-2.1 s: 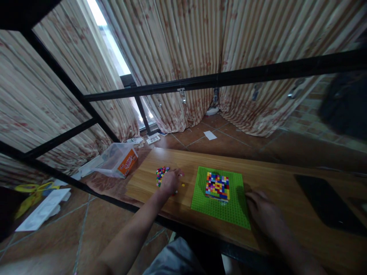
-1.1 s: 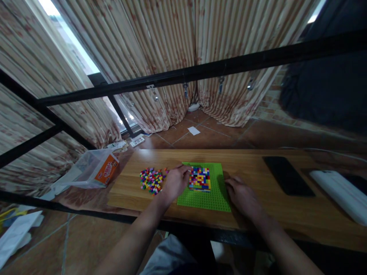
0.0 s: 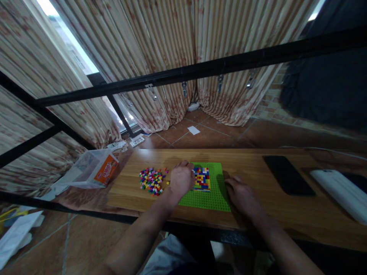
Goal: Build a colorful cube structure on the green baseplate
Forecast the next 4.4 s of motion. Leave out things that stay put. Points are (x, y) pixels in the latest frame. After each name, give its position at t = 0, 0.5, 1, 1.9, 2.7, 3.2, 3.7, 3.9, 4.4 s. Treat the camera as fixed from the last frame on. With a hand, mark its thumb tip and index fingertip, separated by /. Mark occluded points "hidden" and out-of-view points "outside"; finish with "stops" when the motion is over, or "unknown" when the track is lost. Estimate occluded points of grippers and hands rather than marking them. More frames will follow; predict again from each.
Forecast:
left hand: (190, 173)/(192, 172) (191, 173)/(193, 171) (189, 172)/(191, 167) (192, 169)/(197, 166) (167, 181)/(173, 175) (169, 182)/(172, 181) (189, 174)/(195, 175) stops

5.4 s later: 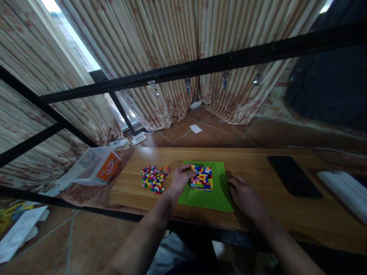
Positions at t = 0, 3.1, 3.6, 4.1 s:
left hand: (199, 172)/(196, 166) (162, 168)/(163, 165) (161, 170)/(165, 167) (159, 166)/(162, 166)

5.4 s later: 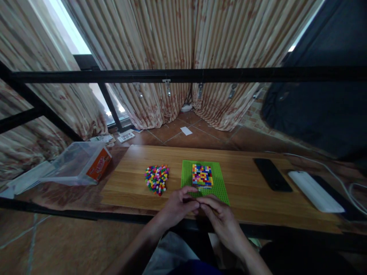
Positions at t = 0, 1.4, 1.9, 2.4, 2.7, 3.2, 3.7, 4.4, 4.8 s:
small pale brick: hidden hidden hidden hidden hidden (163, 181) (166, 184) (200, 170) (199, 170)
left hand: (201, 205)/(199, 193) (166, 197)/(170, 195) (165, 197)/(169, 193) (164, 197)/(168, 194) (161, 203)/(166, 200) (153, 203)/(159, 198) (152, 201)/(157, 197) (139, 171)/(142, 169) (139, 172)/(142, 170)
right hand: (201, 206)/(192, 202) (202, 166)/(202, 165) (198, 167)/(198, 167) (205, 164)/(204, 164) (175, 185)/(170, 184) (164, 183)/(161, 183) (167, 185)/(164, 186) (202, 172)/(197, 171) (200, 171)/(197, 172)

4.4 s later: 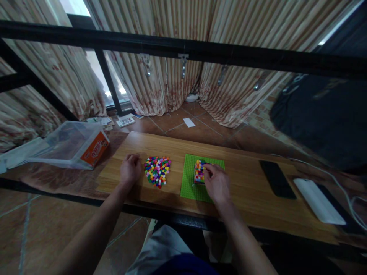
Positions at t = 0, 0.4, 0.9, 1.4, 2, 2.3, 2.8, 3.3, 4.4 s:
right hand: (206, 169)/(201, 168) (204, 168)/(200, 168) (207, 166)/(207, 166) (204, 163)/(206, 163) (196, 171)/(196, 167) (166, 189)/(163, 186) (171, 185)/(167, 183) (171, 183)/(169, 186) (170, 175)/(167, 176)

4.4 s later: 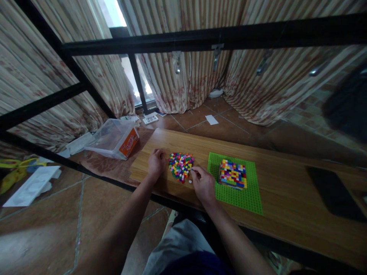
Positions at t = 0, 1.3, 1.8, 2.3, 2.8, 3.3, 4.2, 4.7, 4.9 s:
small white brick: (190, 181) (190, 181) (190, 181) (190, 181) (204, 179) (223, 176) hidden hidden hidden
right hand: (193, 171)/(190, 171) (232, 167)/(232, 166) (232, 168)/(234, 165) unknown

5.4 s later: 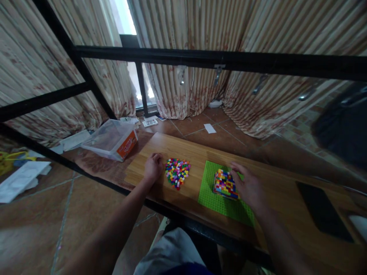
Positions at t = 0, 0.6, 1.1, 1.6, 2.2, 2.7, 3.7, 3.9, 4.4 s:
right hand: (230, 171)/(227, 164) (188, 177)/(185, 179) (187, 181)/(186, 184) (187, 180)/(185, 179) (190, 175)/(188, 177) (224, 183)/(220, 182) (238, 175)/(235, 173) (235, 173)/(235, 171) (231, 172)/(229, 173)

